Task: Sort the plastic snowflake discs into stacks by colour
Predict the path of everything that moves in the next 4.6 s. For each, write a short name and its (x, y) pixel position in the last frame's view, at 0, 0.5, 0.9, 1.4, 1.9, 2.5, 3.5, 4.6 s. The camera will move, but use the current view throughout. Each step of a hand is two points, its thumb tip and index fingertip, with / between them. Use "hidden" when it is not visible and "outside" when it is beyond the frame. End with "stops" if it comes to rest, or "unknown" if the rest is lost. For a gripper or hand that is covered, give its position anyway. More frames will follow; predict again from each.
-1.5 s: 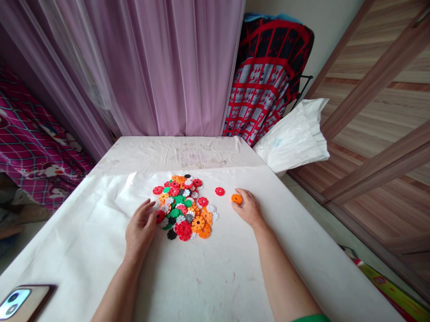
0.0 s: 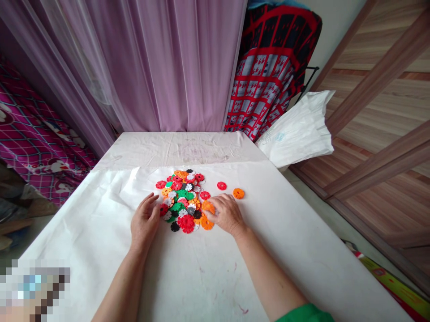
orange snowflake disc: (208, 207) (239, 191) (238, 192) (239, 192) (238, 192) (239, 193) (239, 193) hidden
orange snowflake disc: hidden (208, 210) (208, 210) (208, 210) (208, 210) (208, 210) (207, 204) (240, 190)
right hand: (207, 210)/(206, 203) (241, 192)/(242, 189) (240, 194)/(239, 191) (235, 195)/(237, 185) (235, 194)/(234, 188) (210, 215)/(204, 206) (205, 206)/(207, 199) (237, 191)/(234, 188)

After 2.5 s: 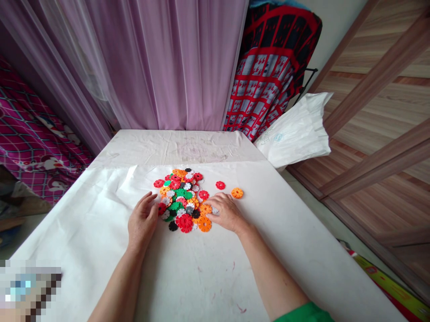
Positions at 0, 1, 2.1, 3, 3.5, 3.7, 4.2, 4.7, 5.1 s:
orange snowflake disc: (206, 209) (205, 204) (239, 190) (238, 191) hidden hidden hidden hidden hidden
orange snowflake disc: hidden hidden (206, 214) (206, 212) (238, 192) stops
orange snowflake disc: (205, 224) (205, 224) (205, 224) (205, 224) (205, 224) (205, 224) (205, 224) (202, 230) (213, 217)
right hand: (208, 215)/(202, 205) (204, 206)/(205, 198) (236, 190)/(233, 187) (206, 219)/(205, 209) (239, 197)/(241, 188) (238, 196)/(240, 187) (240, 193)/(240, 187) (196, 242)/(200, 221) (212, 220)/(211, 210)

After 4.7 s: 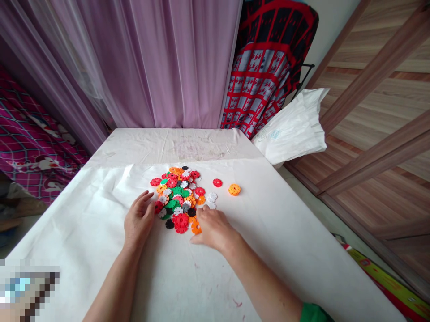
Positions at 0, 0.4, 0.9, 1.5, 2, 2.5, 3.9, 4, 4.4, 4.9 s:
orange snowflake disc: (196, 227) (208, 213) (243, 186) (229, 207) (238, 190) stops
left hand: (152, 202)/(153, 195) (152, 202)/(153, 195) (152, 202)/(153, 195) (151, 202)/(152, 196) (151, 201)/(153, 195) (151, 201)/(153, 196) (184, 230)/(181, 210) (181, 230)/(180, 209) (166, 229)/(161, 220) (168, 231)/(162, 220)
right hand: (193, 239)/(197, 218) (209, 218)/(208, 208) (241, 189)/(243, 179) (233, 209)/(231, 201) (237, 195)/(238, 183) (234, 190)/(235, 178) (207, 215)/(203, 211) (202, 221)/(199, 212) stops

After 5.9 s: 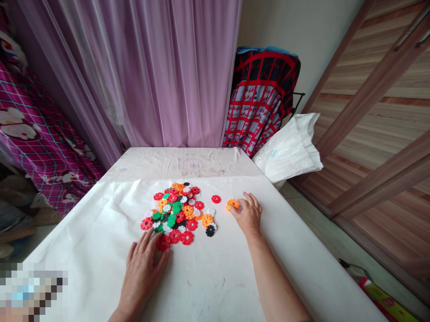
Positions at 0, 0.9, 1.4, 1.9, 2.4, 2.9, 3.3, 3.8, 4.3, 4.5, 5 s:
black snowflake disc: (210, 231) (217, 235) (220, 234) (210, 191) (206, 191) stops
orange snowflake disc: (208, 220) (208, 220) (208, 220) (208, 220) (208, 220) (204, 220) (205, 220) (234, 201) (231, 204) stops
right hand: (233, 205)/(236, 203) (211, 233)/(209, 227) (223, 237)/(220, 233) (211, 193)/(212, 191) (216, 196)/(213, 198) (203, 227)/(204, 219) (203, 226)/(204, 217) (232, 204)/(235, 198) (215, 214)/(214, 209) (205, 222)/(203, 215) (203, 222)/(203, 216)

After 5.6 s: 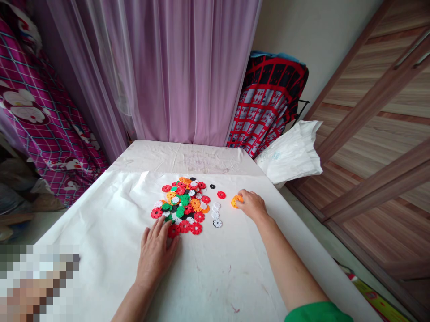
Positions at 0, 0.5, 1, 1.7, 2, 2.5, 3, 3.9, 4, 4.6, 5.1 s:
red snowflake disc: (196, 228) (196, 228) (200, 222) (222, 193) (222, 194) (221, 194) (221, 194) hidden hidden hidden hidden
red snowflake disc: (184, 226) (184, 226) (184, 226) (184, 226) (184, 226) (186, 227) (199, 216) (224, 192) stops
left hand: (173, 234)/(172, 222) (147, 226)/(143, 218) (156, 222)/(148, 213) (153, 219)/(149, 210) stops
right hand: (239, 201)/(239, 197) (207, 225)/(205, 222) (200, 227)/(202, 218) (222, 197)/(222, 192) (222, 197)/(221, 190) (185, 233)/(188, 223) (199, 221)/(201, 212) (224, 195)/(226, 190) (224, 195)/(226, 191) (215, 199)/(212, 199) (171, 240)/(174, 229)

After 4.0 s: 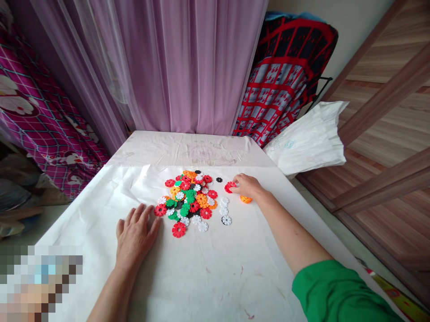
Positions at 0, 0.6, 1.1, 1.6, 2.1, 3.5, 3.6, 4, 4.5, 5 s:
red snowflake disc: (179, 230) (179, 230) (179, 230) (178, 232) (177, 237) (229, 183) (231, 183) (229, 186) stops
right hand: (231, 189)/(233, 184) (222, 195)/(219, 193) (177, 239)/(179, 227) (175, 236)/(179, 228) (175, 239)/(178, 230) (228, 189)/(229, 181) (232, 188)/(232, 180) (231, 191)/(231, 183) (223, 189)/(226, 185) (220, 189)/(219, 180)

